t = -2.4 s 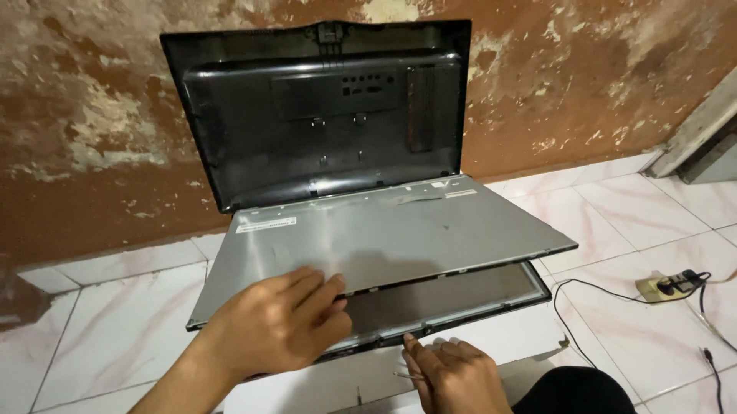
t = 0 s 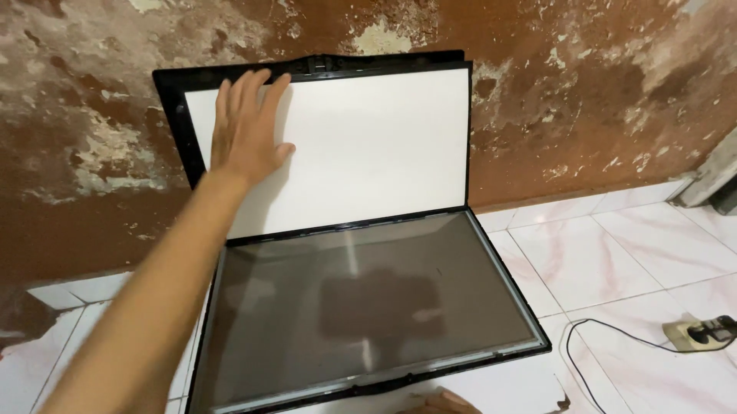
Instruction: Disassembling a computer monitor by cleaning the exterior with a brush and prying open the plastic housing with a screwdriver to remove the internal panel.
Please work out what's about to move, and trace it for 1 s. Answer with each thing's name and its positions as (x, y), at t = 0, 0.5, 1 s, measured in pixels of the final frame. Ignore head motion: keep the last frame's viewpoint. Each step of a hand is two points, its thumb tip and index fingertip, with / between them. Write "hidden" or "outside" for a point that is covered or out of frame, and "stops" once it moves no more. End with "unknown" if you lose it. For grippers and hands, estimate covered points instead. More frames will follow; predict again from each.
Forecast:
small screwdriver: hidden outside (418, 407)
left hand: (288, 146)/(283, 77) (314, 225)/(256, 183) (317, 221)/(271, 176)

